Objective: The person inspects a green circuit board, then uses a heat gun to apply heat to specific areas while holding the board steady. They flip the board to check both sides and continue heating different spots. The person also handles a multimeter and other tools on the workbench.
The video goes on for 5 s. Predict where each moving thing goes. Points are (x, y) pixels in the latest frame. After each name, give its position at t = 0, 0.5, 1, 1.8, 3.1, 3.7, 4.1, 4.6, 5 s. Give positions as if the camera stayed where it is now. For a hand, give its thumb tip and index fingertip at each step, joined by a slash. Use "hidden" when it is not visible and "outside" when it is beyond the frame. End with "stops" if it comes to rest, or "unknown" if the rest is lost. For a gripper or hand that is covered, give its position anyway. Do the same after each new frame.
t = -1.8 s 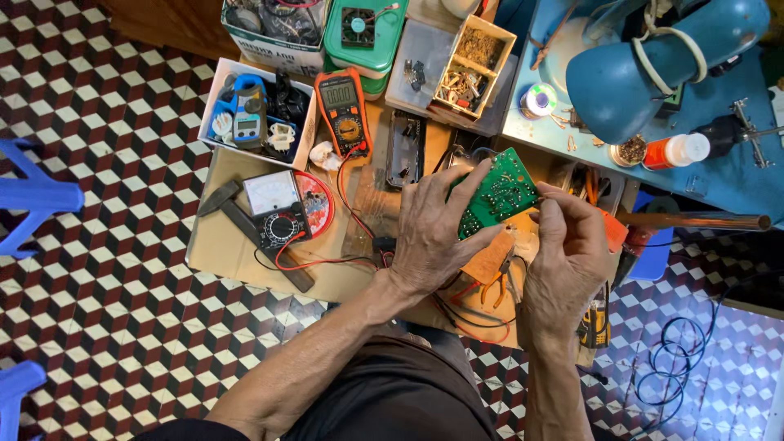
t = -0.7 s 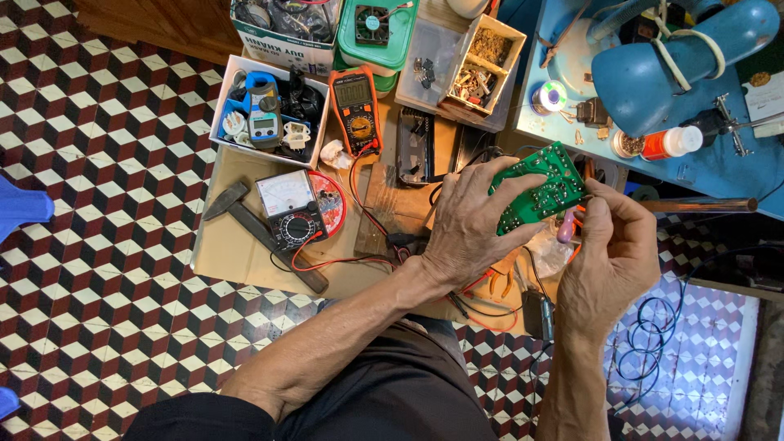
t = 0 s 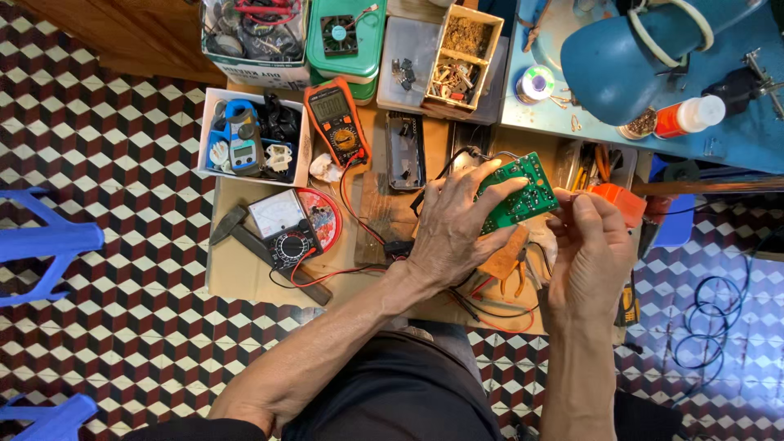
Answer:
green circuit board: (514, 194) (530, 168) (528, 165) (517, 181) (493, 167) (503, 170) (498, 174) (491, 188) (488, 192)
left hand: (514, 233)/(519, 181) (522, 194)/(540, 149) (519, 187)/(536, 148) (515, 210)/(528, 160) (478, 140)/(502, 158) (489, 139)/(515, 160) (488, 145)/(511, 165) (483, 160)/(506, 171) (480, 169)/(495, 178)
right hand: (585, 201)/(581, 197) (578, 174)/(573, 169) (571, 166)/(564, 164) (562, 178)/(552, 175) (548, 146)/(548, 143) (548, 154)/(547, 148) (559, 195)/(554, 191) (547, 207)/(547, 200) (528, 172)/(528, 170)

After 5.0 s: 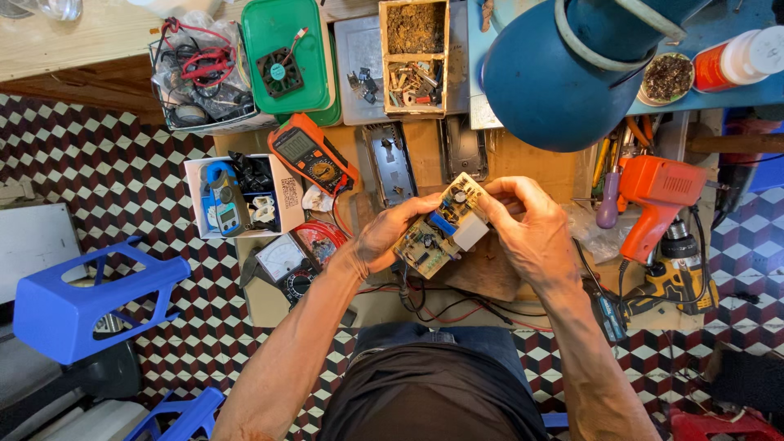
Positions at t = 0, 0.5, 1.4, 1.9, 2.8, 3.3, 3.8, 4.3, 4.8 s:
left hand: (431, 199)/(460, 197) (436, 198)/(461, 200) (439, 200)/(464, 197) (439, 199)/(465, 203) (438, 200)/(461, 205) (441, 203)/(466, 206) (441, 204)/(467, 207) (440, 205)/(465, 209) (440, 201)/(460, 216)
right hand: (483, 200)/(488, 191) (477, 199)/(485, 191) (480, 200)/(487, 195) (479, 200)/(479, 199) (489, 209)/(484, 215) (487, 211)/(487, 217) (483, 215)/(485, 218) (479, 213)/(484, 219) (489, 207)/(483, 211)

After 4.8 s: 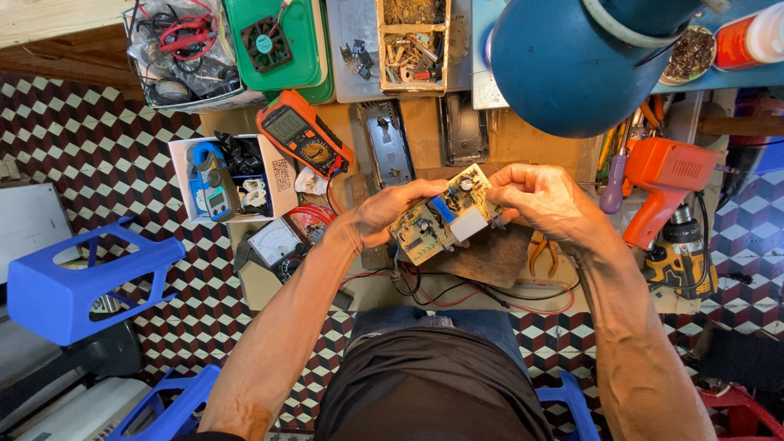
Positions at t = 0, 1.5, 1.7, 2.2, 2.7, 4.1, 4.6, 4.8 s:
green circuit board: (445, 214) (458, 251) (461, 250) (462, 248) (461, 247) (417, 225) (424, 230) (428, 229)
left hand: (439, 184)/(459, 200) (458, 284)/(470, 239) (457, 288)/(471, 243) (457, 287)/(471, 243) (456, 288)/(475, 240) (407, 214)/(433, 189) (403, 195)/(448, 211) (409, 195)/(451, 210)
right hand: (491, 191)/(484, 195) (505, 251)/(493, 232) (507, 250)/(501, 223) (508, 250)/(508, 212) (509, 250)/(507, 212) (502, 254)/(504, 239) (487, 258)/(491, 245) (511, 239)/(510, 231)

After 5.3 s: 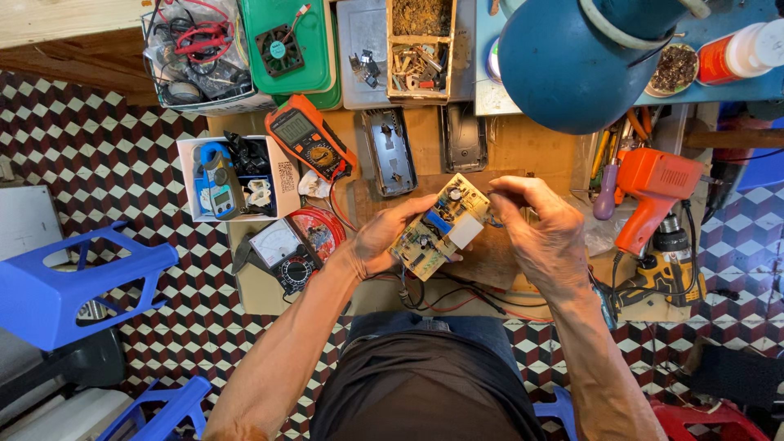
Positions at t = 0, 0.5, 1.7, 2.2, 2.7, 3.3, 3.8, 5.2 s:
right hand: (494, 199)/(495, 183) (485, 202)/(494, 183) (479, 205)/(489, 181) (476, 209)/(480, 198) stops

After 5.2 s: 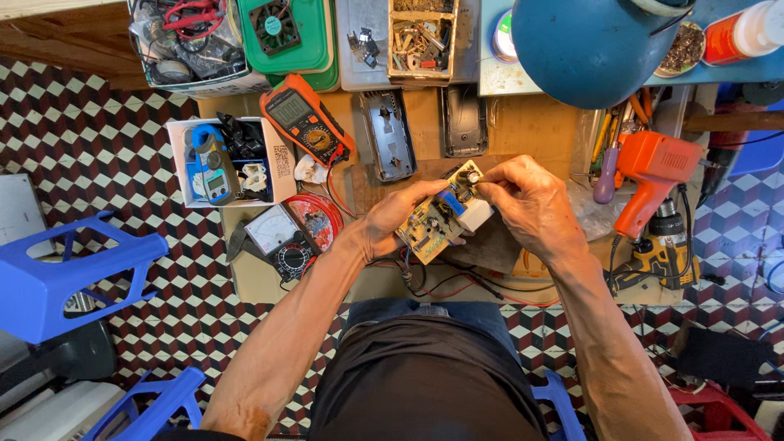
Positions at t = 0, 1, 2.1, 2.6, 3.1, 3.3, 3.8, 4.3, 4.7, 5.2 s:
green circuit board: (445, 212) (443, 212) (435, 197) (450, 197) (459, 225) (453, 236) (471, 246) (489, 217) stops
left hand: (441, 181)/(467, 198) (438, 181)/(464, 198) (408, 171)/(449, 173) (390, 193)/(444, 177) (415, 231)/(417, 180) (425, 242)/(444, 200) (437, 244)/(455, 226) (463, 188)/(465, 179) (457, 198)/(466, 190) (457, 196)/(469, 191)
right hand: (483, 189)/(486, 182) (483, 187)/(484, 182) (438, 233)/(485, 188) (434, 247)/(495, 179) (470, 274)/(495, 195) (471, 283)/(483, 199) (487, 293)/(484, 208) (496, 214)/(486, 194) (498, 216)/(486, 201) (497, 216)/(485, 201)

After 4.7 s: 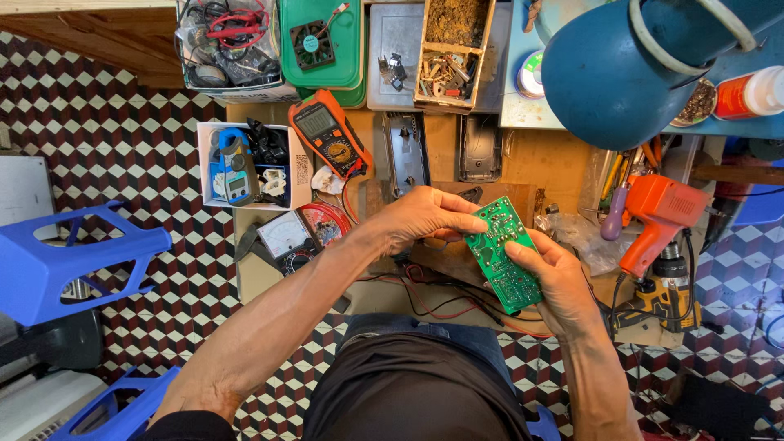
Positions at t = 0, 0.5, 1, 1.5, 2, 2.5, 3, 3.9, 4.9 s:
green circuit board: (506, 255) (503, 252) (499, 254) (493, 250) (485, 239) (481, 239) stops
left hand: (477, 226)/(484, 218) (476, 224)/(487, 220) (475, 222)/(479, 219) (470, 225)/(471, 220) (465, 222)/(470, 218) (467, 218)/(471, 220) (464, 219)/(469, 222) (464, 225)/(468, 226) (467, 224)/(466, 229)
right hand: (514, 247)/(502, 231) (513, 246)/(500, 231) (505, 249)/(499, 228) (497, 245)/(507, 228) (470, 260)/(513, 217) (468, 266)/(507, 217) stops

